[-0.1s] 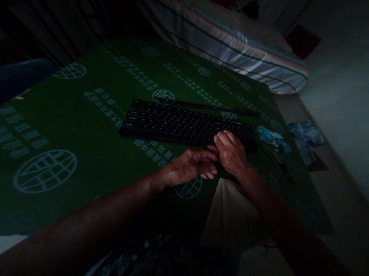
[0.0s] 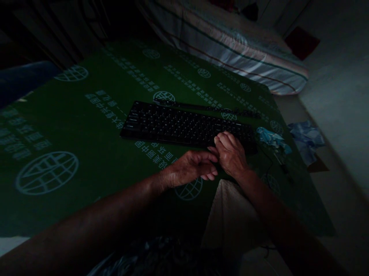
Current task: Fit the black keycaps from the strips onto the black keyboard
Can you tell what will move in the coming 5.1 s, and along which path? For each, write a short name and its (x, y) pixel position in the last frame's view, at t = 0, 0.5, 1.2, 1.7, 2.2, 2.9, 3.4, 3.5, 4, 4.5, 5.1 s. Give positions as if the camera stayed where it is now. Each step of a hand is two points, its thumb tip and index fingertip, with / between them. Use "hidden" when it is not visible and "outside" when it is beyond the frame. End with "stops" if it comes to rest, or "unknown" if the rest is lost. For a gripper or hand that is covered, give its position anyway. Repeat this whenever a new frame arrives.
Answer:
left hand: (217, 170)/(219, 164) (209, 160)/(214, 152) (209, 157)/(213, 147) (209, 157)/(215, 146) (210, 156)/(213, 147) (210, 156)/(215, 146) (210, 156)/(214, 146) (210, 156)/(215, 146) (211, 156)/(215, 146) (210, 155)/(214, 146) (211, 164)/(213, 163)
right hand: (210, 149)/(211, 140) (219, 147)/(222, 141) (216, 148)/(217, 141) (216, 148)/(217, 141) (216, 148)/(218, 141) (217, 148)/(218, 141) (216, 148)/(218, 141) (216, 148)/(217, 141) (216, 148)/(217, 140) (217, 148)/(219, 138) (215, 150)/(215, 141)

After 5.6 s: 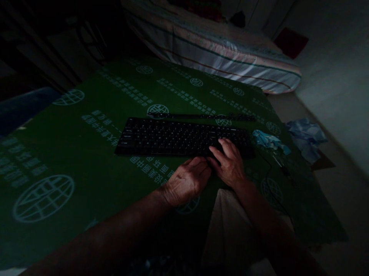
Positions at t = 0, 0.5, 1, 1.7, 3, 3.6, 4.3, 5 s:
left hand: (208, 176)/(208, 176) (210, 180)/(211, 177) (207, 179)/(206, 174) (169, 157)/(167, 153) (167, 147)/(163, 139) (166, 156)/(165, 152) (164, 158)/(164, 158) (165, 158)/(163, 157)
right hand: (210, 158)/(210, 149) (211, 158)/(211, 148) (212, 158)/(213, 147) (226, 158)/(230, 159) (229, 149)/(236, 150) (225, 156)/(230, 158) (209, 157)/(206, 149) (208, 157)/(208, 149)

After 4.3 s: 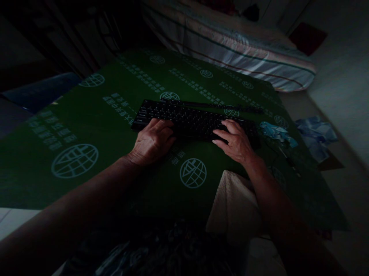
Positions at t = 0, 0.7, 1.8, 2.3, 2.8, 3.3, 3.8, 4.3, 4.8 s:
left hand: (173, 137)/(172, 138) (174, 138)/(172, 137) (174, 137)/(172, 137) (174, 138)/(172, 137) (172, 136)/(171, 135) (170, 135)/(170, 133) (170, 135)/(168, 133) (169, 135)/(168, 134) (168, 136)/(164, 136)
right hand: (215, 141)/(213, 133) (213, 141)/(214, 134) (218, 141)/(221, 136) (214, 142)/(216, 136) (237, 127)/(239, 120) (244, 127)/(246, 122) (244, 127)/(245, 123) (243, 129)/(244, 125) (241, 129)/(241, 126)

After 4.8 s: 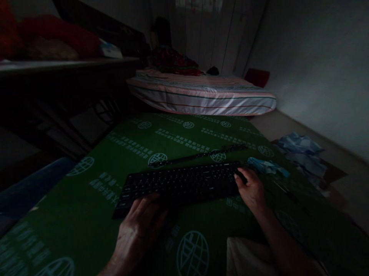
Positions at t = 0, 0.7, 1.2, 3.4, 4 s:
left hand: (165, 212)/(161, 211) (163, 213)/(158, 209) (163, 213)/(158, 211) (160, 222)/(164, 211) (171, 234)/(170, 233)
right hand: (236, 175)/(236, 170) (237, 174)/(235, 168) (237, 174)/(235, 170) (202, 201)/(195, 195) (174, 246)/(164, 243)

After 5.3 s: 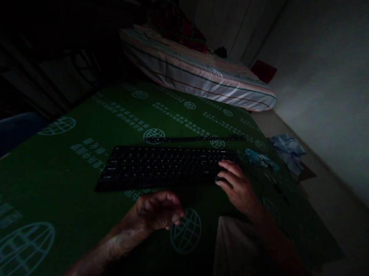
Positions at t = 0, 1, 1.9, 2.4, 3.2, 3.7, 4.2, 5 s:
left hand: (182, 217)/(179, 209) (183, 223)/(183, 217) (184, 223)/(184, 217) (184, 220)/(183, 216) (179, 217)/(181, 213) (184, 217)/(184, 214) (188, 211)/(193, 198) (199, 177)/(203, 169)
right hand: (219, 181)/(216, 179) (219, 173)/(217, 173) (221, 177)/(216, 172) (217, 181)/(215, 173) (217, 180)/(216, 173) (242, 166)/(239, 160) (238, 163)/(236, 159) (236, 163)/(234, 158)

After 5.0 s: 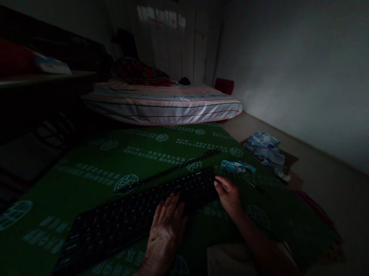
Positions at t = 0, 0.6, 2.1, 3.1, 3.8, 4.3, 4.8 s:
left hand: (181, 215)/(184, 204) (184, 214)/(182, 202) (184, 212)/(181, 200) (179, 215)/(179, 205) (175, 218)/(178, 207) stops
right hand: (215, 183)/(213, 178) (214, 182)/(211, 178) (209, 183)/(208, 176) (211, 180)/(207, 177) (205, 156)/(206, 157) (203, 153)/(202, 154) (204, 152)/(201, 150)

